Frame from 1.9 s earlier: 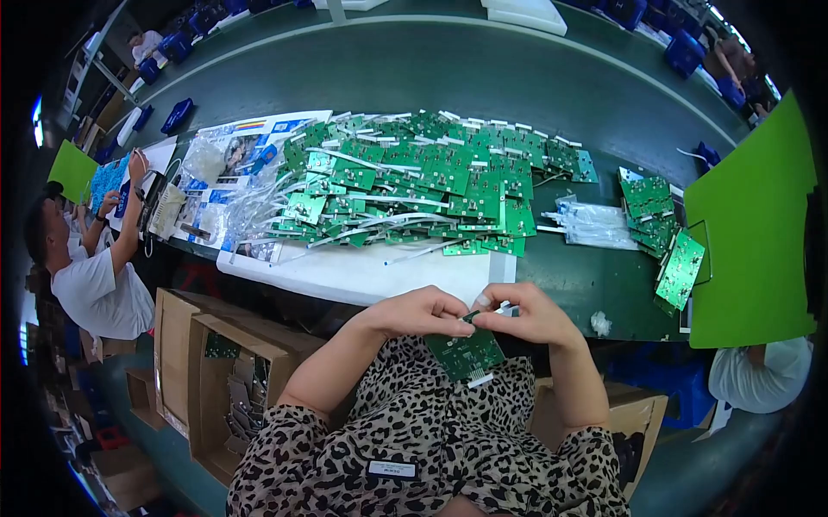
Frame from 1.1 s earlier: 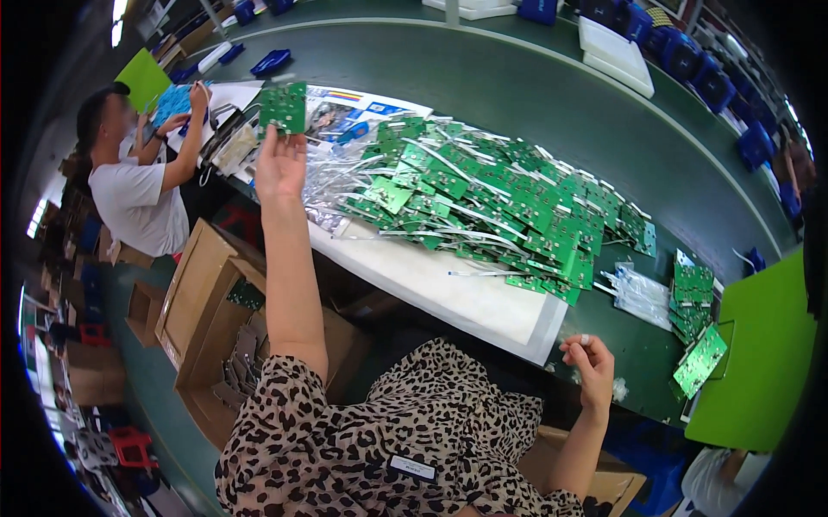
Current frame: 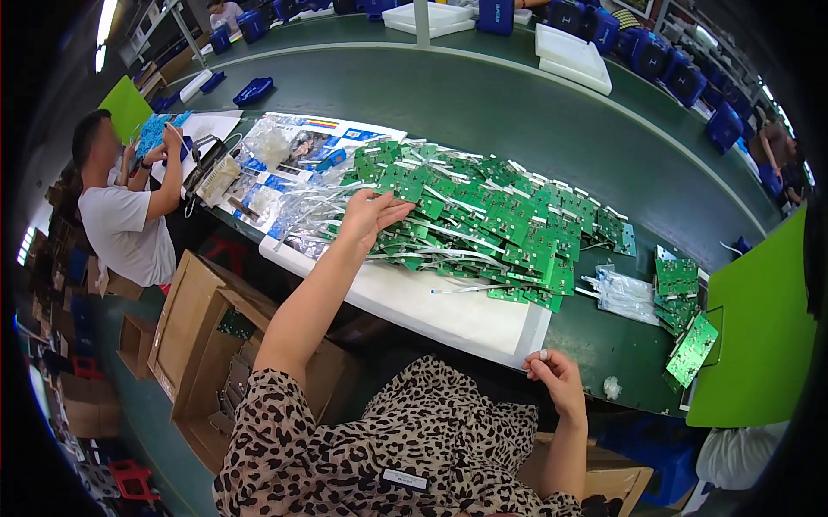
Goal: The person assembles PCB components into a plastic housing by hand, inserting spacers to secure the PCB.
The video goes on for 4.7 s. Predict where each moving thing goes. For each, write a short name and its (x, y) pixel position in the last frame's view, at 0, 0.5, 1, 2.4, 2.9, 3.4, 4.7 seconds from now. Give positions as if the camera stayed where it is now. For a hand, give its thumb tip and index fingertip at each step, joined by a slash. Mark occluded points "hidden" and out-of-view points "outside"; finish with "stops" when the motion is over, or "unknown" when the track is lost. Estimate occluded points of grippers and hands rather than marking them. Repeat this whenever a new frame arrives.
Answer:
green circuit board, panel half: (684, 363) (684, 363) (679, 361) (519, 310) (502, 317) (507, 308) (478, 288)
green circuit board, panel half: (700, 336) (700, 336) (698, 334) (568, 297) (557, 304) (556, 286) (526, 271)
left hand: (390, 191)/(389, 193) (378, 188)/(369, 202) (366, 191)/(363, 206) (495, 319)/(527, 300) (488, 321)/(517, 306) (489, 310)/(520, 294) (484, 298)/(489, 290)
right hand: (535, 362)/(530, 362) (596, 366)/(592, 359) (682, 376)/(679, 379) (612, 300)/(617, 294) (580, 316)/(586, 320) (538, 327)/(541, 324) (636, 377)/(634, 379)

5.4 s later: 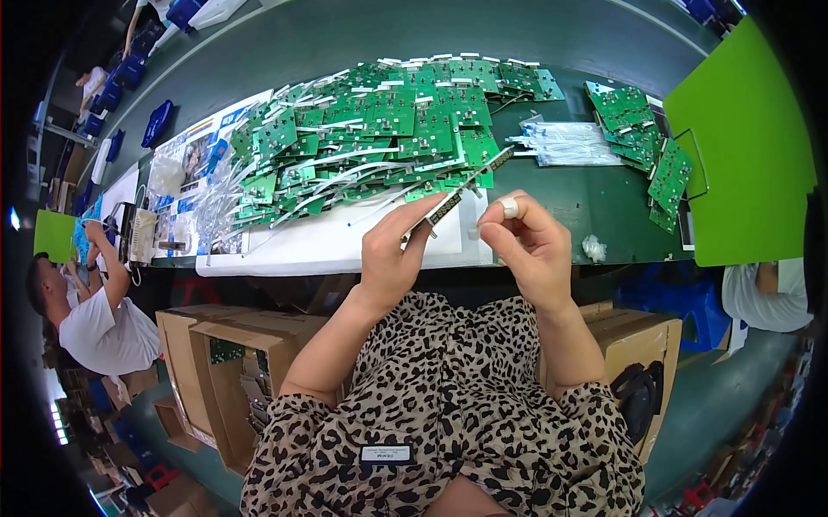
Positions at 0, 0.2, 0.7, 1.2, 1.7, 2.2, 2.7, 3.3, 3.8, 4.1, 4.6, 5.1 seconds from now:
green circuit board, panel half: (433, 217) (436, 217) (439, 233) (450, 277) (445, 308) (391, 228) (421, 224) (424, 232) (416, 246) (394, 228) (395, 218) (405, 224)
green circuit board, panel half: (486, 169) (485, 183) (475, 209) (497, 280) (487, 347) (463, 237) (492, 224) (494, 230) (484, 246) (497, 239) (507, 224) (507, 224)
left hand: (428, 225)/(439, 196) (434, 227)/(441, 206) (448, 239)/(445, 235) (452, 282)/(450, 273) (435, 320)/(439, 310) (392, 228)/(398, 205) (422, 221)/(426, 204) (427, 229)/(433, 214) (420, 246)/(431, 232) (391, 219)/(405, 200) (392, 218)/(398, 199) (403, 233)/(395, 206)
right hand: (483, 230)/(488, 226) (481, 221)/(488, 219) (471, 204)/(470, 183) (482, 263)/(479, 252) (492, 321)/(500, 302) (627, 259)/(629, 256) (599, 254)/(602, 246) (614, 252)/(632, 230) (494, 243)/(478, 229) (503, 237)/(495, 215) (521, 166)/(523, 158) (511, 164)/(514, 162)

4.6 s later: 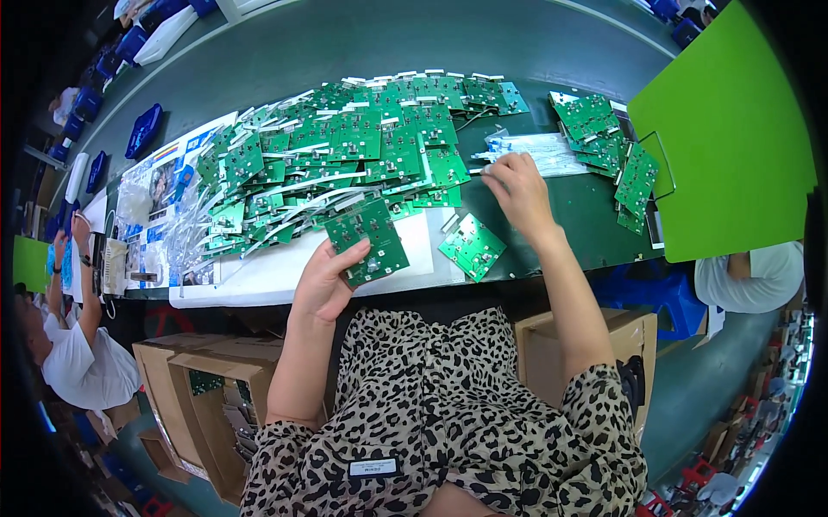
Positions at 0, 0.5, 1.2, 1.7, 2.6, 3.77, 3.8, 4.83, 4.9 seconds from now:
green circuit board, panel half: (367, 242) (378, 248) (398, 266) (401, 285) (405, 310) (402, 312) (400, 316) (324, 250) (335, 249)
white ribbon cable: hidden (492, 167) (420, 231) (391, 254) (436, 266) (433, 259) (432, 261) (273, 245) (280, 246)
left hand: (365, 243)/(369, 223) (376, 257)/(367, 229) (381, 249)/(388, 234) (389, 271)/(392, 253) (398, 288)/(405, 280) (395, 280)/(397, 279) (395, 280)/(397, 279) (301, 264)/(290, 244) (311, 266)/(299, 243)
right hand: (490, 182)/(492, 174) (480, 183)/(484, 180) (430, 239)/(433, 230) (402, 257)/(405, 250) (421, 272)/(426, 262) (408, 280)/(414, 275) (407, 281)/(412, 278) (424, 255)/(428, 253) (414, 274)/(418, 273)

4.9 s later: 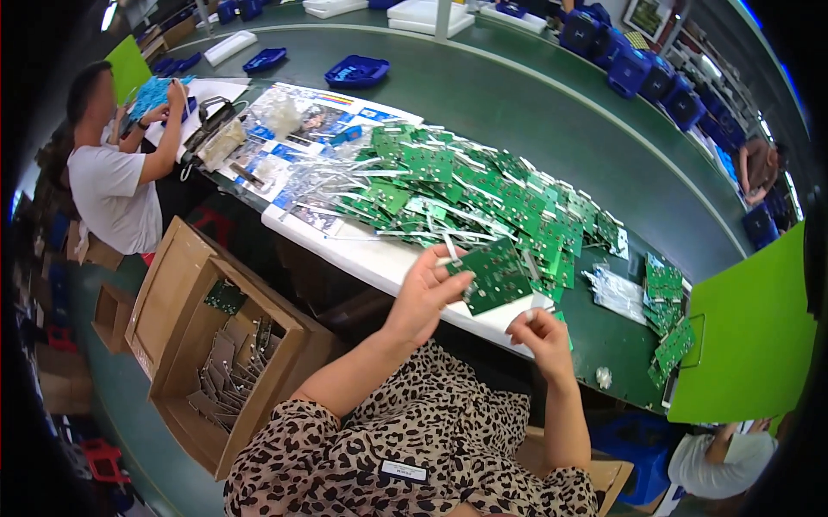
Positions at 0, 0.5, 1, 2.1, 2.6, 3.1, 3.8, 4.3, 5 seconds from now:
green circuit board, panel half: (492, 275) (486, 276) (422, 246) (471, 324) (473, 314) (463, 323) (474, 309) (476, 271) (472, 239)
white ribbon cable: (449, 246) (440, 248) hidden (438, 294) (433, 294) (409, 310) hidden hidden (416, 234)
left hand: (468, 275)/(463, 254) (462, 279)/(462, 257) (398, 264)/(388, 235) (458, 322)/(461, 311) (455, 317)/(460, 307) (432, 322)/(443, 319) (454, 309)/(456, 307) (454, 272)/(453, 271) (446, 250)/(454, 242)
right hand: (514, 327)/(516, 328) (533, 313)/(530, 315) (484, 354)/(486, 375) (472, 352)/(470, 341) (483, 329)/(478, 326) (472, 340)/(468, 339) (479, 325)/(472, 332) (511, 318)/(508, 313) (518, 280)/(507, 276)

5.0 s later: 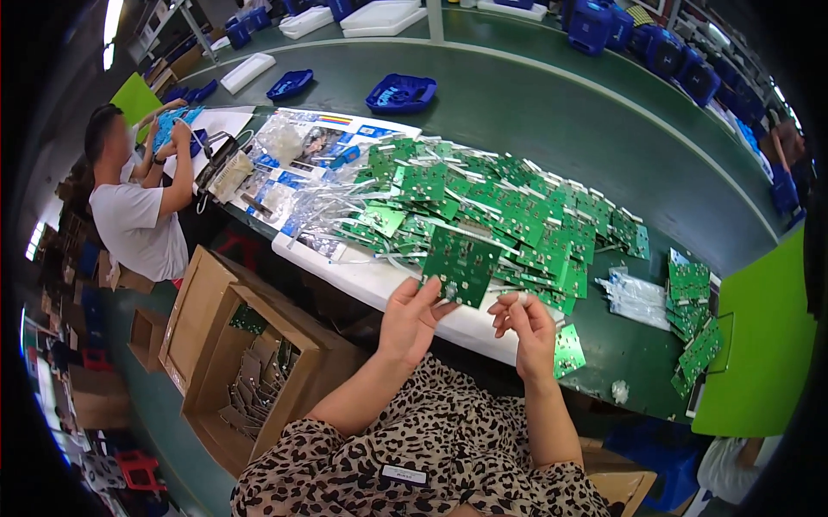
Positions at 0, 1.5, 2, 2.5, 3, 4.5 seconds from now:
green circuit board, panel half: (461, 266) (474, 334) (479, 329) (468, 336) (610, 309) (543, 292)
blue plastic housing: (401, 93) (406, 97) (413, 103) (464, 78) (529, 262) (530, 312)
left hand: (433, 281)/(442, 271) (387, 110)/(392, 115) (405, 117)/(398, 122) (424, 87)/(427, 84) (470, 270)/(482, 234) (508, 295)/(502, 265)
right hand: (514, 305)/(503, 301) (485, 359)/(484, 362) (481, 352)/(498, 361) (476, 359)/(479, 362) (611, 323)/(611, 318) (552, 304)/(563, 309)

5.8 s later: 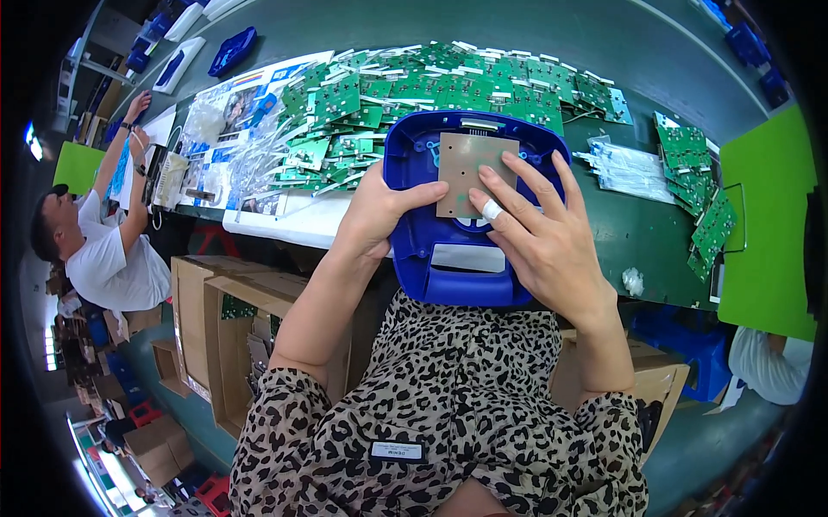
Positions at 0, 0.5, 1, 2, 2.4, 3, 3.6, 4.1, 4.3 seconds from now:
green circuit board, panel half: (476, 174) (469, 159) (533, 172) (412, 2) outside stops
green circuit board, panel half: (554, 253) (554, 253) (554, 253) (554, 253) (554, 253) (555, 233) (483, 205) (481, 206) (483, 216)
blue plastic housing: (474, 211) (469, 194) (537, 204) outside outside stops
white ribbon cable: hidden (536, 193) (602, 192) outside outside stops
white ribbon cable: hidden hidden hidden hidden hidden hidden (589, 160) (532, 190) (523, 190)
left hand: (447, 190)/(438, 160) (433, 166)/(435, 147) (488, 138)/(487, 144) (399, 3)/(398, 13) (553, 226)/(583, 206) (549, 238)/(554, 220) (481, 208)/(484, 187) (484, 214)/(478, 179) (489, 225)/(484, 187)
right hand: (504, 231)/(486, 201) (581, 166)/(601, 119) (617, 177)/(600, 159) (466, 280)/(474, 274) (470, 273)/(480, 275) (607, 188)/(609, 184) (601, 170)/(603, 167) (551, 190)/(545, 185) (521, 197)/(531, 188)

